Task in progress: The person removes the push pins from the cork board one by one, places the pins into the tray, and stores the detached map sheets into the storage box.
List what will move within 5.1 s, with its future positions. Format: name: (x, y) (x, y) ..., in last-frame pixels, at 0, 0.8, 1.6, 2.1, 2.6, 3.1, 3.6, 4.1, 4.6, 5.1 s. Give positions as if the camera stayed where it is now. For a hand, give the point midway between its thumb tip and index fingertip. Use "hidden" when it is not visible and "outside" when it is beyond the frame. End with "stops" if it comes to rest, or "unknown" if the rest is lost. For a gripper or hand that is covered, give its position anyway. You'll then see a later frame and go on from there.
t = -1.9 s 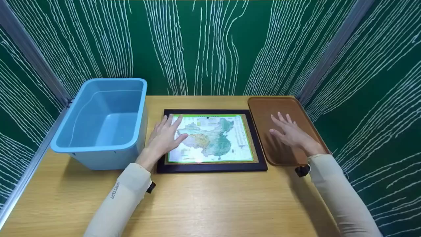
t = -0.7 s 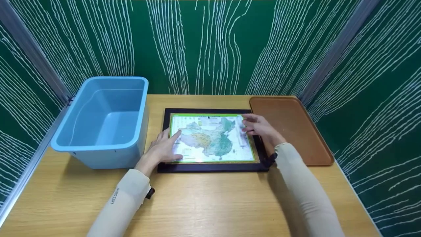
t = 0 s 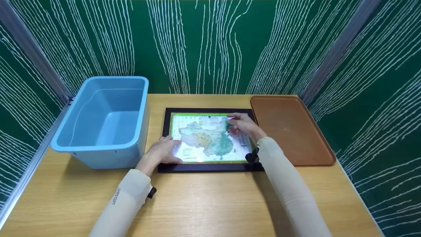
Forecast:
right hand: (236, 118) (225, 115) (220, 113) (217, 114) stops

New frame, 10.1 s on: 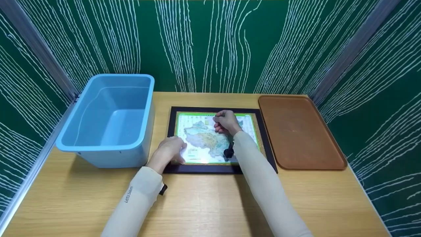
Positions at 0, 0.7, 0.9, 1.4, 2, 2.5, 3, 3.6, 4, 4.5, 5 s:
small dark push pin: (216, 117) (216, 116) (216, 117) (216, 117) (217, 118) (220, 116) (243, 113) (274, 112) (288, 121) (292, 132) (294, 134)
right hand: (223, 116) (223, 116) (223, 117) (223, 117) (225, 117) (228, 116) (251, 113) (281, 112) (296, 121) (302, 131) (302, 134)

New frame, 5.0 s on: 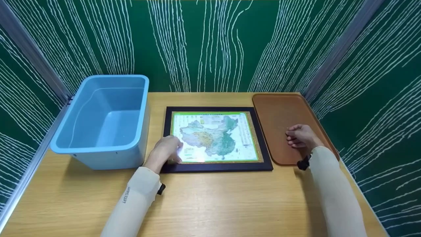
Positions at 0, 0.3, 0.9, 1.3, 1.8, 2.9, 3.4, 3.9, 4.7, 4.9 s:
right hand: (295, 131) (295, 130) (295, 131) (295, 131) (295, 131) (293, 123) (280, 121) (266, 124) (263, 126) (262, 127)

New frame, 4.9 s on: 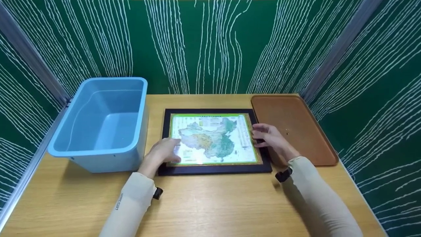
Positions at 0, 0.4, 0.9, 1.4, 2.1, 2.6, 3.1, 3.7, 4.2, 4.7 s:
left hand: (190, 149) (193, 147) (195, 146) (194, 142) (187, 138) (184, 131) (184, 139) (180, 136) (185, 138) (187, 134)
right hand: (261, 129) (261, 128) (261, 129) (261, 128) (264, 130) (263, 131) (260, 136) (260, 139) (261, 139) (264, 136)

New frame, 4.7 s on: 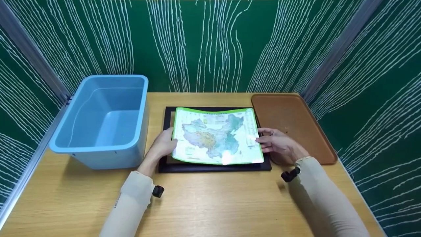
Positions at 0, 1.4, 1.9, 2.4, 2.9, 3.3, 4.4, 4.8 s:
green-bordered map sheet: (216, 137) (221, 125) (218, 117) (206, 112) (192, 106) (177, 103) (163, 109) (158, 110)
left hand: (187, 132) (185, 115) (176, 108) (159, 117) (133, 143) (124, 146) (116, 147) (116, 147)
right hand: (264, 135) (269, 129) (268, 123) (261, 117) (249, 112) (236, 106) (219, 101) (214, 99)

